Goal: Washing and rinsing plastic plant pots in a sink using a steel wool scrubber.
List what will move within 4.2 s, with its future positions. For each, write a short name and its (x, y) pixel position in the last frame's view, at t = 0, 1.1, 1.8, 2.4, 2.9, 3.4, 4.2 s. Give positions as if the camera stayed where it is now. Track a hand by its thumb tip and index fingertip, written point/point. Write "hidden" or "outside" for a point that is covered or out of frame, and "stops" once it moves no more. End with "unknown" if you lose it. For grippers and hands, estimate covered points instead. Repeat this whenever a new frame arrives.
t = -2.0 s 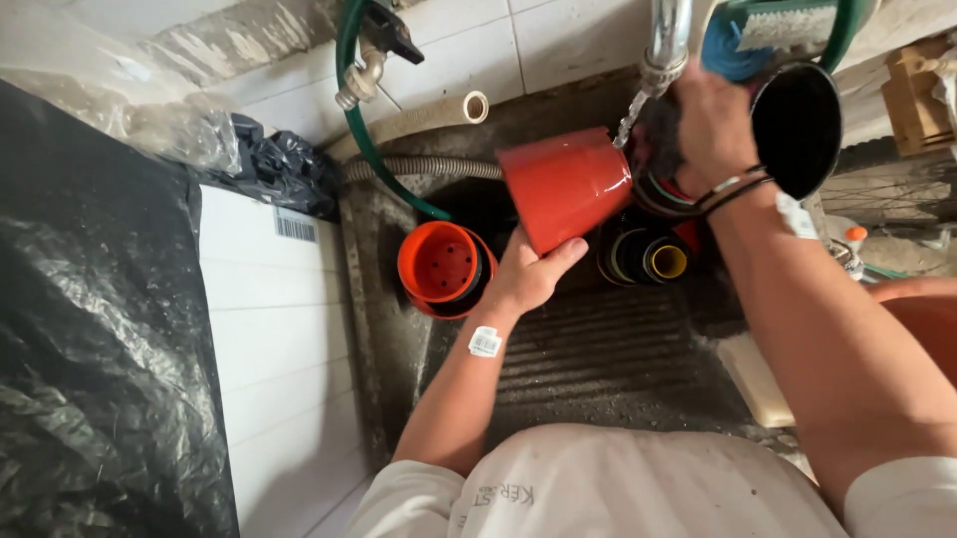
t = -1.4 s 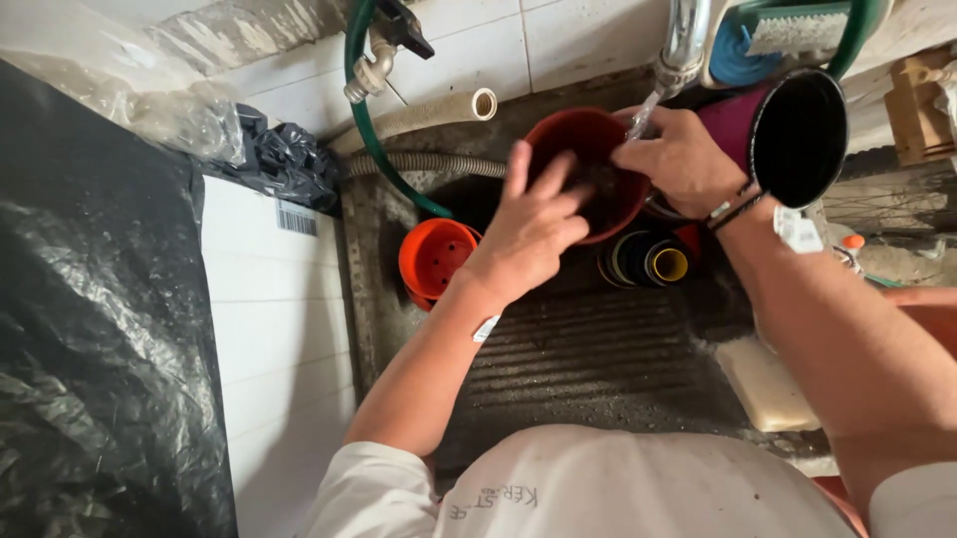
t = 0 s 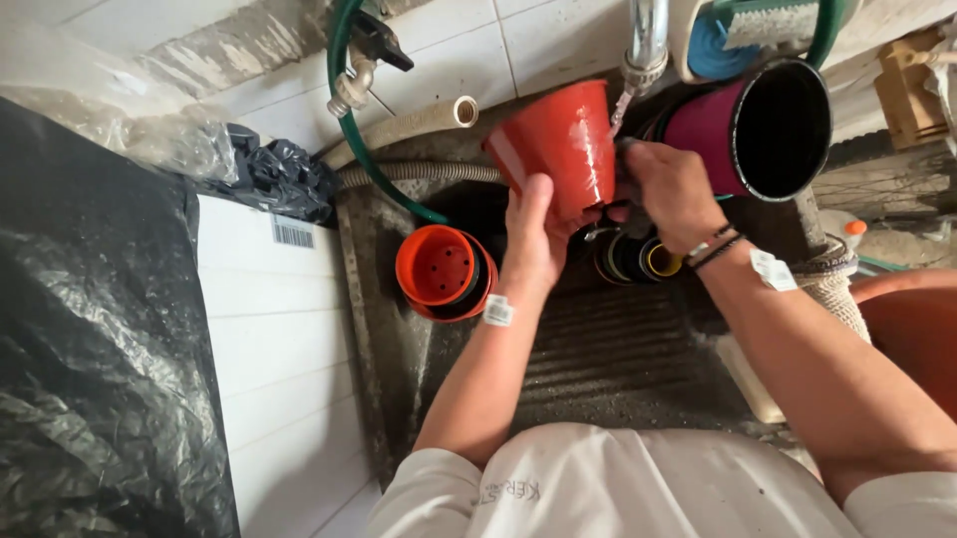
red plastic plant pot: (558, 149) (569, 157) (599, 157) (578, 143) (590, 165) (600, 127) (596, 151)
steel wool scrubber: (628, 179) (537, 179) hidden hidden (548, 174) hidden hidden
left hand: (544, 171)/(540, 157) (493, 120)/(536, 116) (522, 114)/(568, 119) (504, 129)/(550, 127) (508, 130)/(564, 119) (519, 139)/(555, 142) (520, 124)/(566, 118)
right hand: (628, 147)/(617, 143) (543, 195)/(533, 173) (570, 171)/(563, 161) (532, 149)/(539, 134) (566, 172)/(576, 185) (580, 165)/(586, 167) (547, 168)/(582, 158)

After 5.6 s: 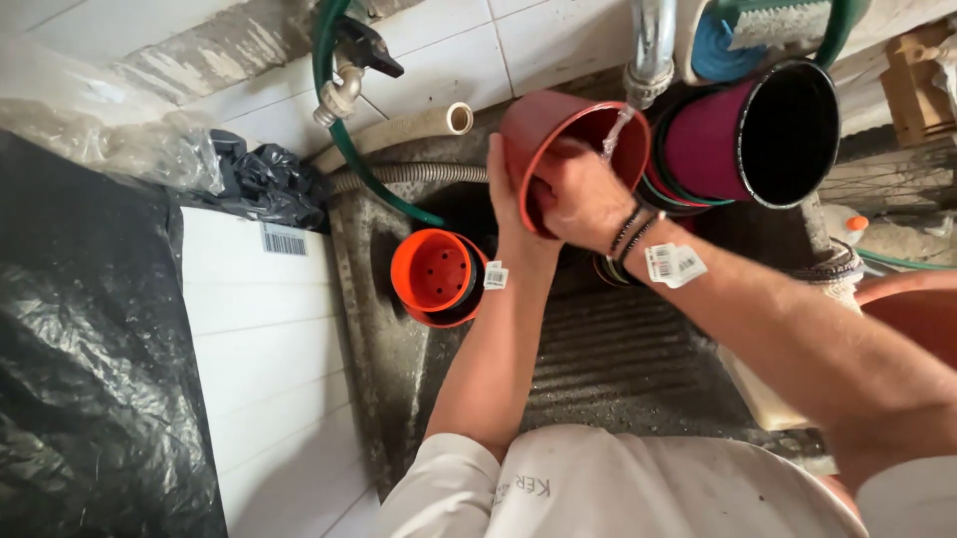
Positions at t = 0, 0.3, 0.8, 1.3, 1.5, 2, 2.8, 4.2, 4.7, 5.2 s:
steel wool scrubber: (541, 188) (540, 180) (544, 189) (547, 174) (549, 168) hidden hidden hidden hidden hidden
left hand: (495, 117)/(543, 114) (489, 126)/(538, 122) (502, 133)/(549, 126) (514, 127)/(568, 127) (503, 115)/(551, 116) (486, 130)/(543, 126) (493, 128)/(542, 132) (506, 135)/(551, 138) (500, 158)/(534, 149) (497, 174)/(527, 155)
right hand: (536, 178)/(524, 169) (562, 204)/(555, 206) (549, 202)/(547, 201) (550, 148)/(545, 144) (572, 148)/(567, 142) (556, 179)/(554, 170) (538, 209)/(536, 196) (556, 194)/(552, 196) (539, 172)/(542, 166) (548, 185)/(549, 179)

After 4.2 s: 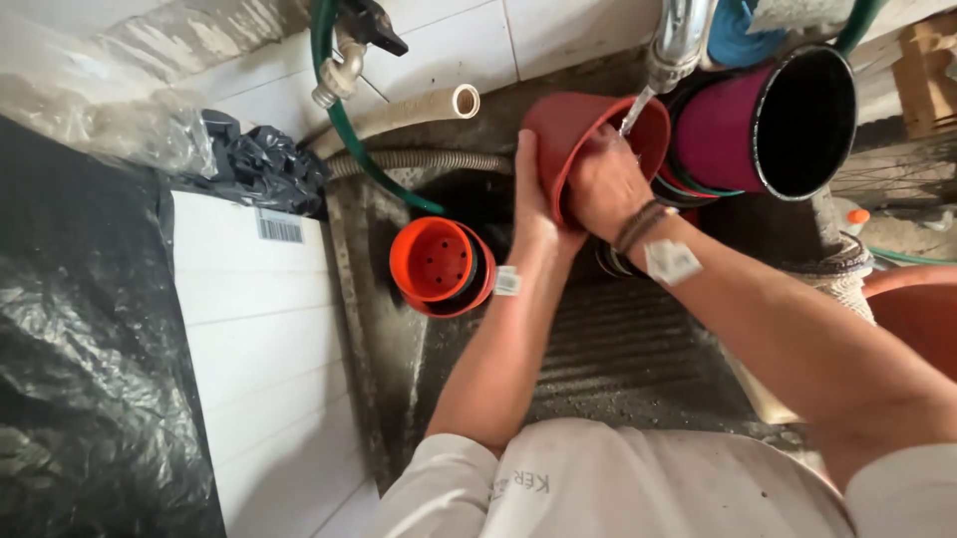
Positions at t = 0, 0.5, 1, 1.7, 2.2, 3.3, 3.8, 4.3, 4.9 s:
red plastic plant pot: (592, 154) (585, 144) (589, 128) (587, 161) (567, 135) (570, 151) (568, 143) (560, 139) (544, 162)
steel wool scrubber: hidden hidden hidden hidden hidden hidden (545, 193) (535, 197) (538, 212)
left hand: (511, 118)/(557, 122) (505, 143)/(540, 133) (501, 160)/(533, 139) (506, 135)/(545, 137) (507, 146)/(541, 154) (503, 127)/(544, 137) (499, 134)/(548, 136) (492, 111)/(545, 124) (479, 130)/(521, 137)
right hand: (562, 181)/(558, 184) (545, 158)/(548, 152) (554, 172)/(555, 165) (547, 199)/(538, 196) (549, 156)/(547, 165) (585, 176)/(590, 179) (550, 188)/(544, 188) (562, 207)/(555, 211) (559, 217)/(545, 218)

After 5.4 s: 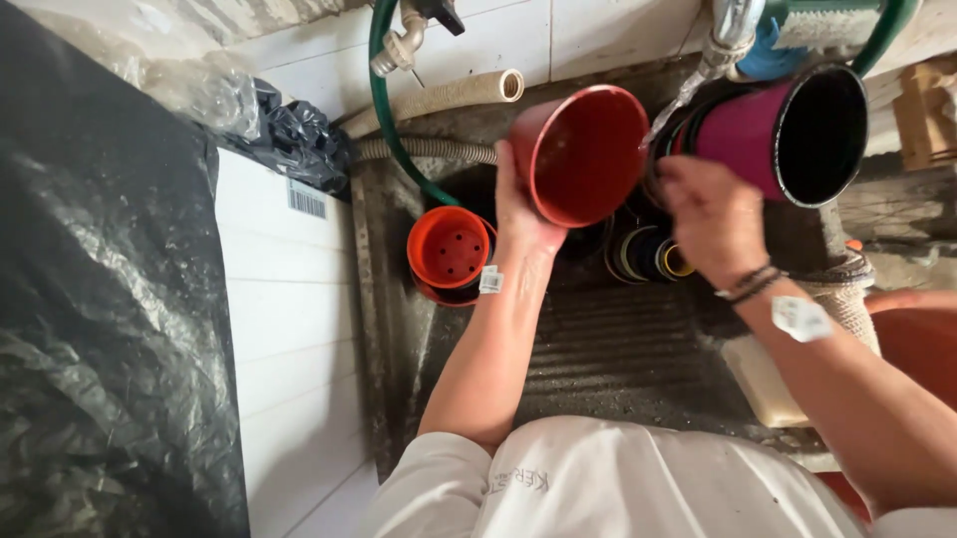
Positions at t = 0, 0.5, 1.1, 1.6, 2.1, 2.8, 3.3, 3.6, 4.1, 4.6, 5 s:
red plastic plant pot: (580, 154) (621, 160) (610, 170) (670, 177) (658, 149) (681, 134) (706, 128) (700, 127) (700, 136) (697, 162) (712, 172)
left hand: (500, 130)/(548, 129) (593, 158)/(549, 154) (592, 161)/(593, 146) (702, 139)/(696, 90) (689, 93)/(599, 98) (629, 132)/(556, 103) (707, 162)/(583, 98) (727, 175)/(587, 95) (651, 166)/(593, 107) (676, 224)/(593, 105) (631, 175)/(633, 108)
right hand: (665, 188)/(660, 167) (639, 130)/(635, 116) (633, 81)/(638, 101) (700, 102)/(679, 116) (687, 72)/(680, 85) (757, 71)/(673, 66) (761, 64)/(682, 74) (760, 61)/(675, 75) (767, 73)/(685, 75) (741, 99)/(714, 75) (743, 135)/(734, 74)

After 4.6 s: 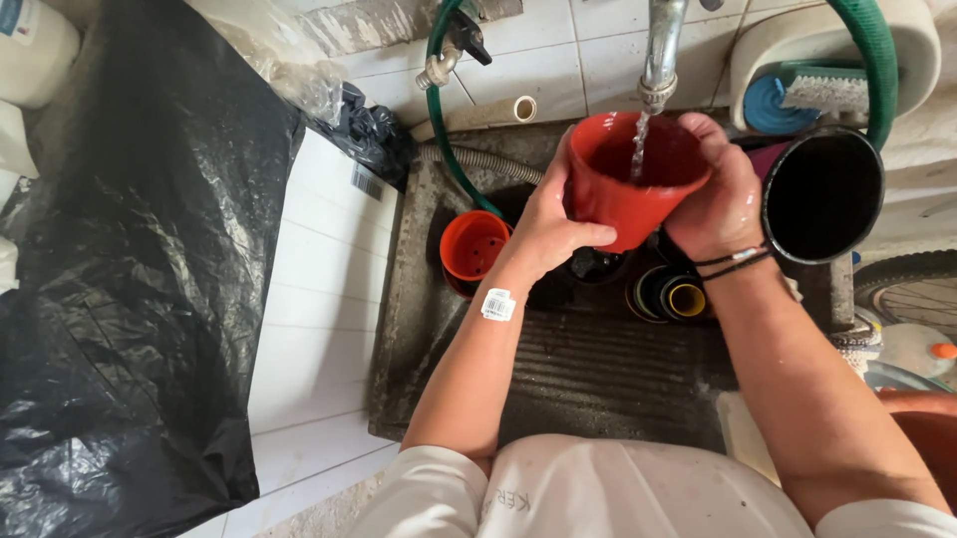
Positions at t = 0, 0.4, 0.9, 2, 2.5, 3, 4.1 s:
red plastic plant pot: (636, 178) (640, 185) (631, 196) (656, 193) (599, 171) (532, 232) (444, 215)
left hand: (627, 233)/(580, 127) (582, 181)/(600, 131) (615, 166)/(616, 124) (647, 144)/(641, 149) (562, 211)/(559, 135) (532, 273)/(522, 202) (490, 218)/(491, 196)
right hand: (690, 133)/(674, 112) (692, 164)/(687, 112) (625, 158)/(643, 140) (708, 217)/(722, 189) (671, 211)/(666, 199) (608, 254)/(620, 235) (582, 256)/(585, 253)

